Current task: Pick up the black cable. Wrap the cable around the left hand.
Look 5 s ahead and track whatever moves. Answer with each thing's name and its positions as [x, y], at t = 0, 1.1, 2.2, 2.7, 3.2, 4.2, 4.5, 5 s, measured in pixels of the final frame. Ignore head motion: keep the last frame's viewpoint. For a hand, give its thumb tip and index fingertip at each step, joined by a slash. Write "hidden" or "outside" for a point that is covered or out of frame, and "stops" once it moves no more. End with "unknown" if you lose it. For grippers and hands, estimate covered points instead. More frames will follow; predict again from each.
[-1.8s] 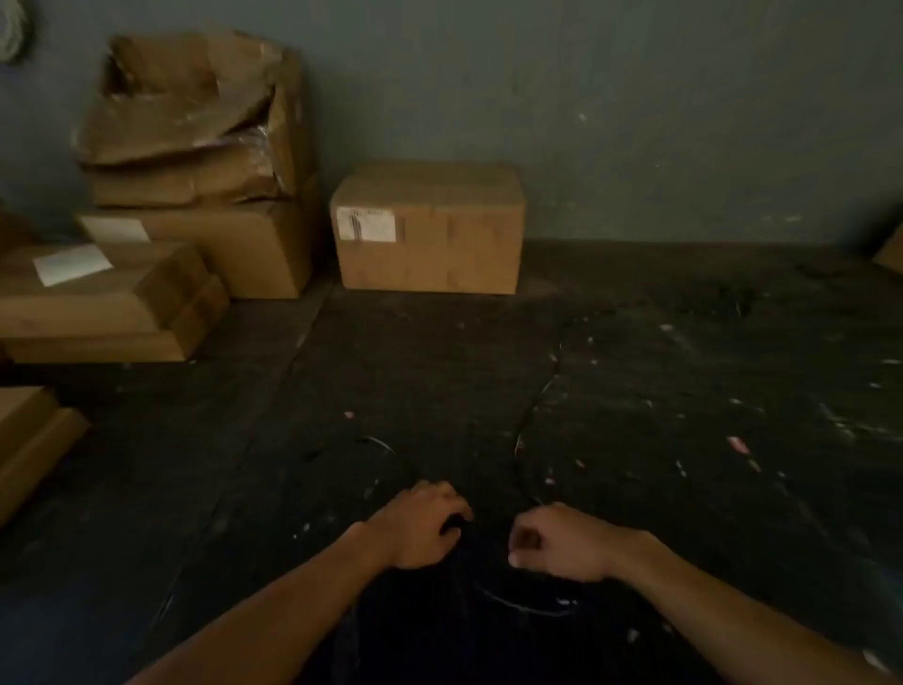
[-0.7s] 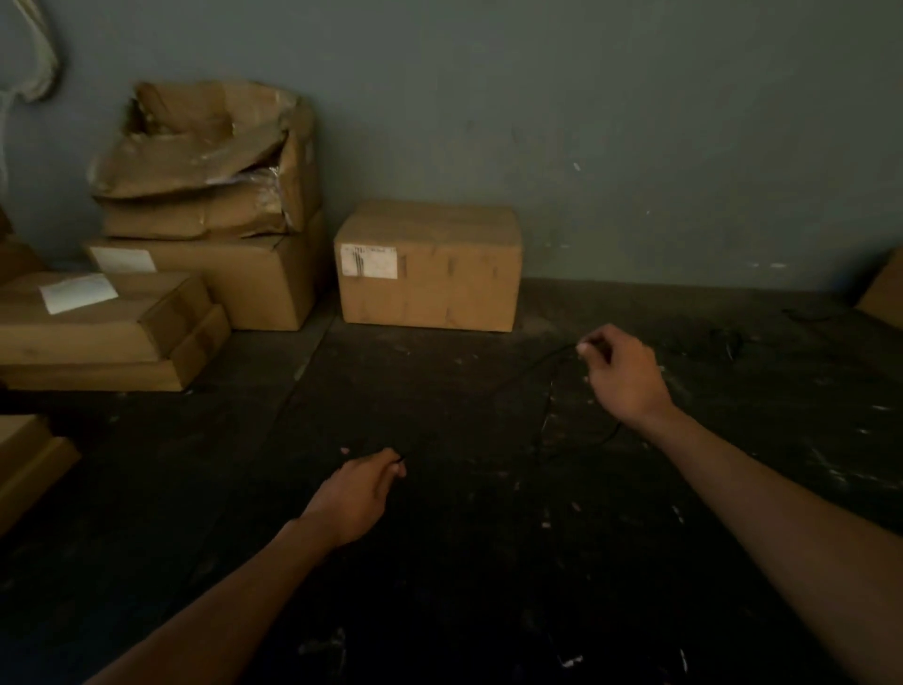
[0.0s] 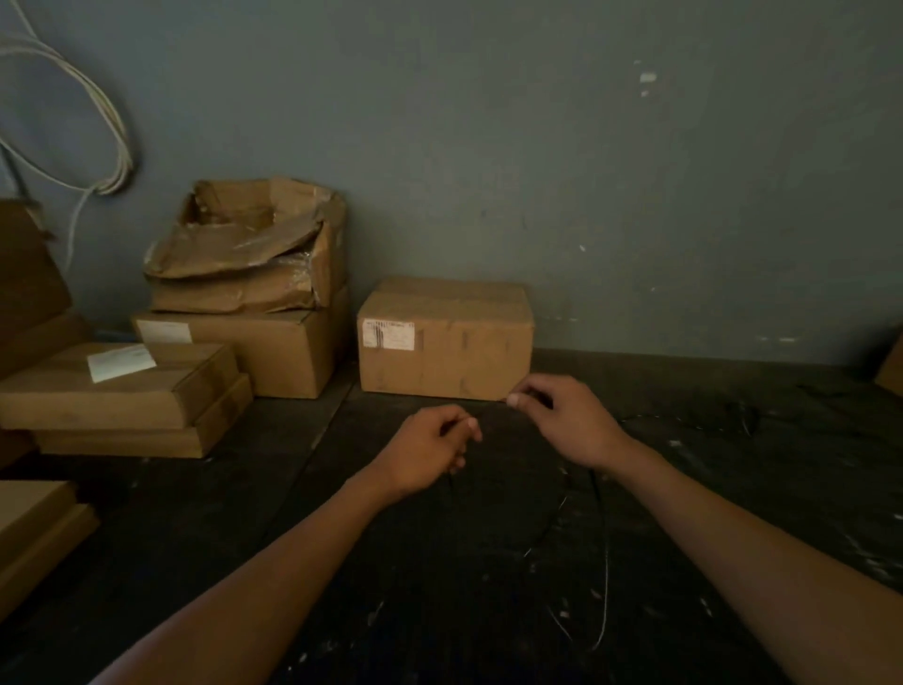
black cable: [595, 487] [583, 441] [501, 364] [511, 364] [502, 341] [493, 404] [503, 414] [475, 333]
left hand: [472, 420]/[481, 435] [496, 372]/[508, 392] [485, 371]/[509, 364] [508, 368]/[548, 365] [499, 297]/[554, 282] [491, 377]/[525, 381] [517, 395]/[550, 390] [472, 288]/[513, 271]
right hand: [509, 395]/[503, 400] [531, 335]/[522, 342] [517, 328]/[516, 324] [539, 298]/[537, 300] [506, 409]/[503, 431] [522, 337]/[532, 337] [540, 328]/[540, 332] [488, 428]/[475, 448]

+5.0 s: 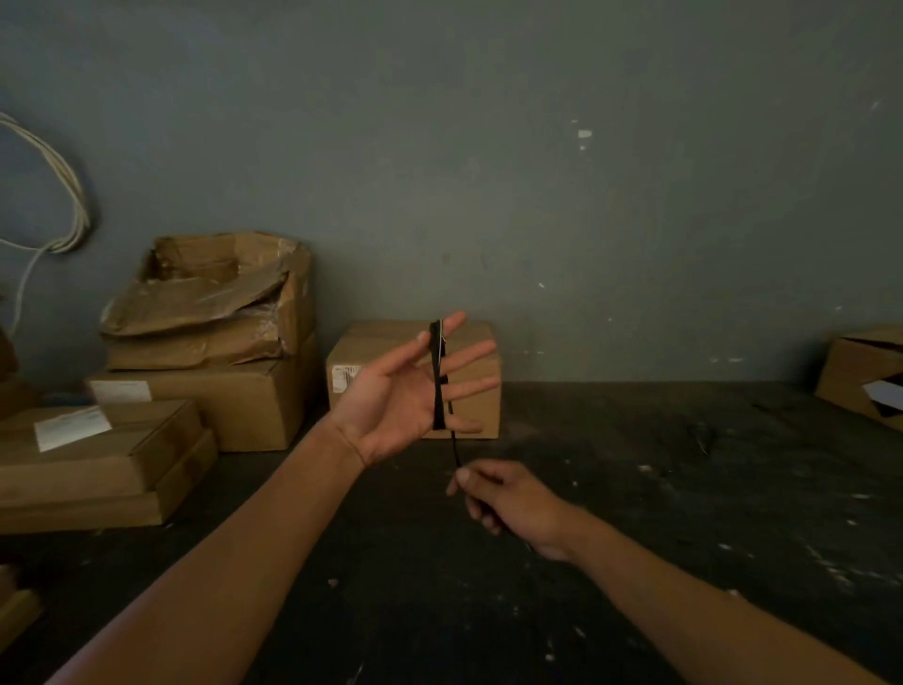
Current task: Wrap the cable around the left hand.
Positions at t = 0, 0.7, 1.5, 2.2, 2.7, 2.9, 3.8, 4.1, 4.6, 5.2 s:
black cable: [439, 379] [413, 426] [459, 463] [429, 396] [429, 449] [448, 462] [465, 407] [436, 408] [450, 455] [483, 468]
left hand: [432, 338]/[470, 319] [407, 382]/[441, 379] [467, 429]/[505, 421] [423, 357]/[453, 338] [434, 415]/[463, 404] [454, 435]/[483, 428] [463, 371]/[508, 356] [432, 370]/[463, 354] [456, 426]/[484, 421] [491, 445]/[527, 436]
right hand: [458, 471]/[447, 492] [446, 431]/[446, 439] [487, 381]/[483, 385] [431, 486]/[413, 492] [465, 423]/[460, 429] [478, 393]/[481, 394] [464, 492]/[448, 515] [431, 500]/[418, 519] [469, 435]/[477, 444] [508, 392]/[502, 397]

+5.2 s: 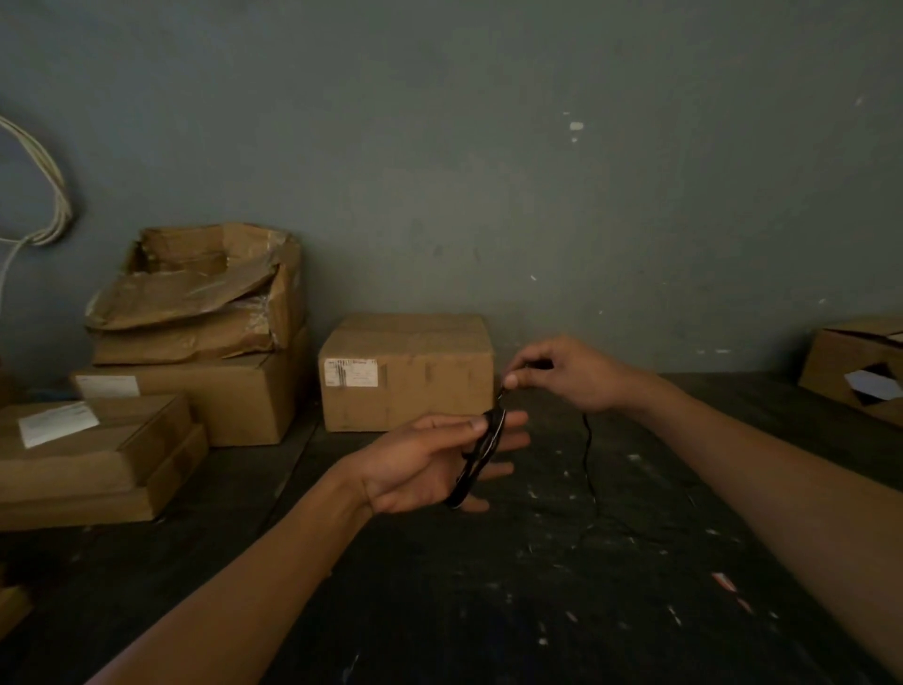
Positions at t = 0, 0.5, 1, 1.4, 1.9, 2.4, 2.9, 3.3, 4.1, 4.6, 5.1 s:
black cable: [478, 456] [478, 385] [437, 396] [453, 427] [487, 460] [471, 397] [436, 377] [436, 408] [467, 446] [452, 381] [400, 376]
left hand: [486, 433]/[521, 425] [480, 354]/[522, 334] [439, 363]/[466, 350] [459, 397]/[484, 391] [499, 432]/[530, 425] [475, 363]/[512, 349] [432, 339]/[460, 322] [435, 377]/[459, 360] [474, 418]/[509, 406] [446, 345]/[485, 326] [387, 340]/[412, 323]
right hand: [502, 382]/[496, 387] [476, 466]/[463, 486] [427, 501]/[418, 529] [473, 427]/[479, 442] [508, 379]/[512, 377] [498, 433]/[484, 441] [437, 464]/[417, 470] [452, 424]/[450, 437] [501, 362]/[497, 363] [459, 444]/[447, 464] [415, 484]/[407, 500]

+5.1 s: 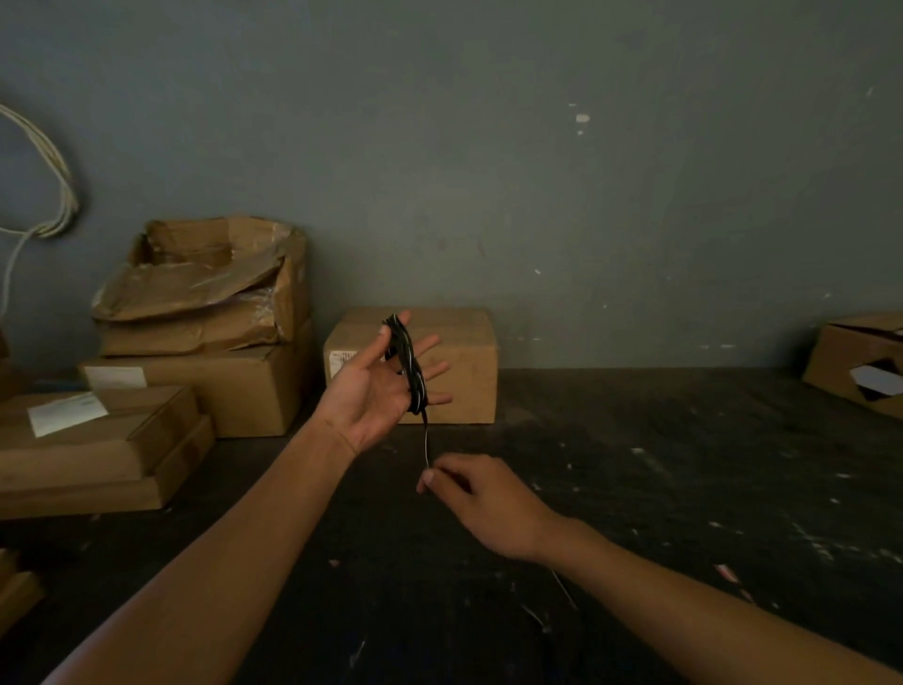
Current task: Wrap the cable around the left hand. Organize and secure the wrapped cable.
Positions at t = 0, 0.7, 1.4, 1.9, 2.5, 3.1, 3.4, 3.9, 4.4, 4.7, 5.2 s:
black cable: [409, 366] [452, 455] [461, 397] [431, 383] [432, 420] [470, 452] [472, 427] [471, 390] [432, 403] [452, 431] [472, 455]
left hand: [396, 330]/[420, 314] [461, 426]/[493, 418] [463, 364]/[507, 347] [428, 348]/[454, 330] [434, 392]/[462, 381] [475, 421]/[508, 412] [470, 402]/[510, 387] [468, 355]/[504, 342] [426, 372]/[450, 358] [454, 407]/[481, 401] [489, 439]/[511, 440]
right hand: [424, 472]/[415, 488] [479, 360]/[482, 358] [472, 428]/[463, 448] [420, 474]/[405, 499] [457, 401]/[461, 427] [493, 371]/[499, 378] [507, 390]/[500, 407] [448, 490]/[443, 516] [454, 488]/[449, 513] [478, 431]/[475, 438] [493, 431]/[494, 416]

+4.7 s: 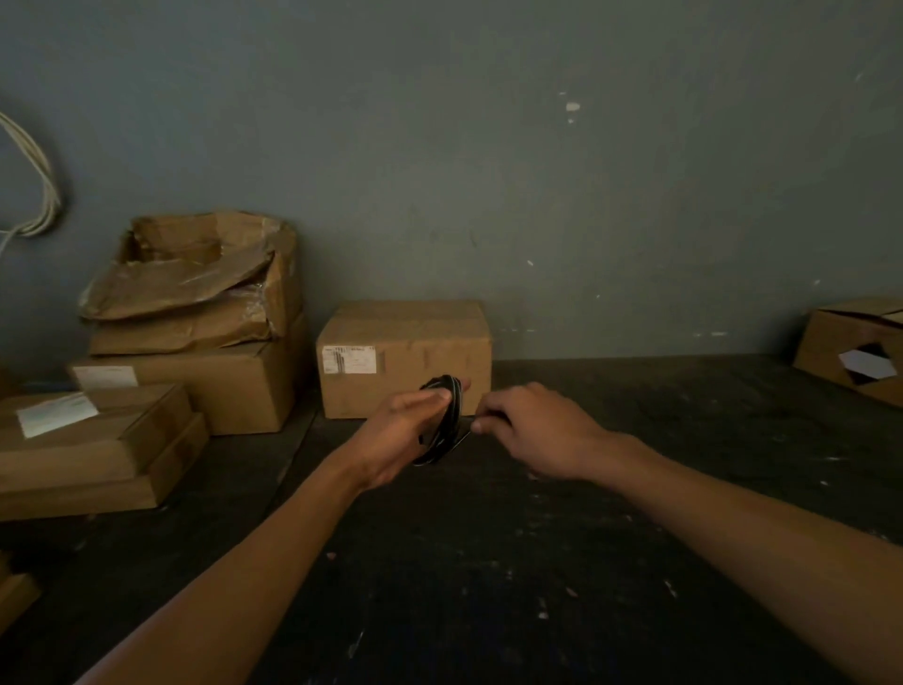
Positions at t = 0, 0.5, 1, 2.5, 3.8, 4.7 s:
black cable: [444, 422] [464, 446] [475, 462] [543, 664] [508, 621] [496, 610]
left hand: [446, 398]/[472, 392] [480, 429]/[503, 430] [494, 428]/[497, 450] [525, 620]/[535, 610] [499, 591]/[506, 581] [492, 571]/[504, 568]
right hand: [470, 422]/[467, 429] [485, 421]/[485, 406] [489, 415]/[486, 408] [550, 619]/[536, 609] [521, 586]/[501, 574] [504, 577]/[495, 570]

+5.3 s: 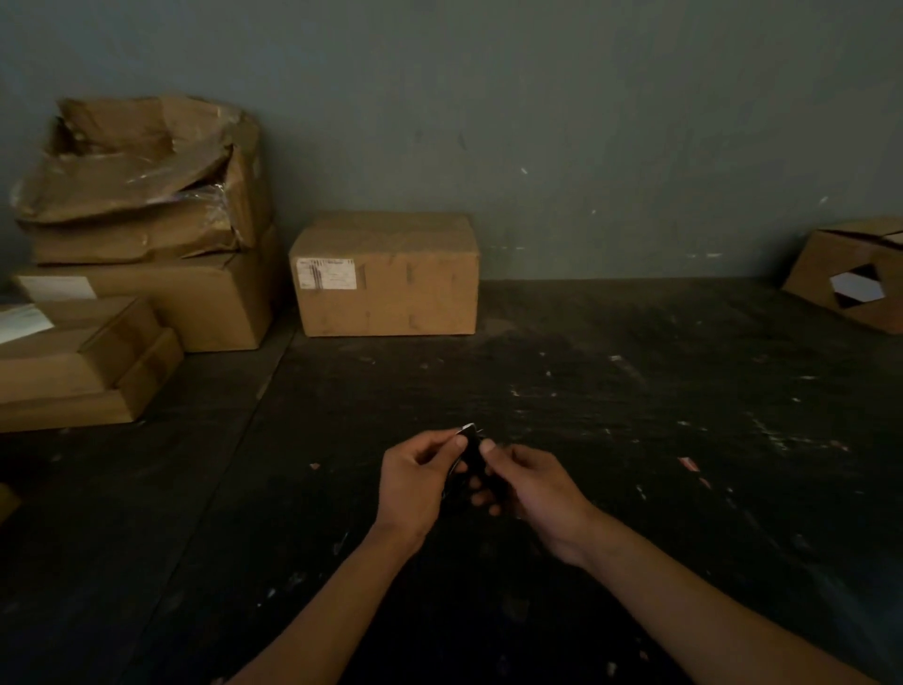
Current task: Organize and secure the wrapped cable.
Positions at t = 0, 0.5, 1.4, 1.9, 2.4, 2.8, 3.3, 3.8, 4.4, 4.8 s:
black cable: [473, 459] [453, 457] [473, 457] [472, 465] [476, 484] [473, 497] [479, 508] [506, 468] [528, 494] [516, 538]
left hand: [457, 443]/[467, 428] [432, 433]/[438, 416] [459, 452]/[471, 442] [464, 463]/[467, 463] [469, 467]/[475, 467] [466, 474]/[473, 475] [472, 471]/[483, 476] [487, 462]/[487, 451] [511, 455]/[514, 457] [511, 500]/[510, 463]
right hand: [483, 443]/[472, 466] [481, 481]/[477, 485] [474, 468]/[463, 464] [479, 477]/[466, 472] [488, 462]/[484, 453] [479, 474]/[468, 462] [487, 469]/[481, 436] [547, 438]/[537, 430] [581, 505]/[577, 496] [628, 636]/[628, 611]

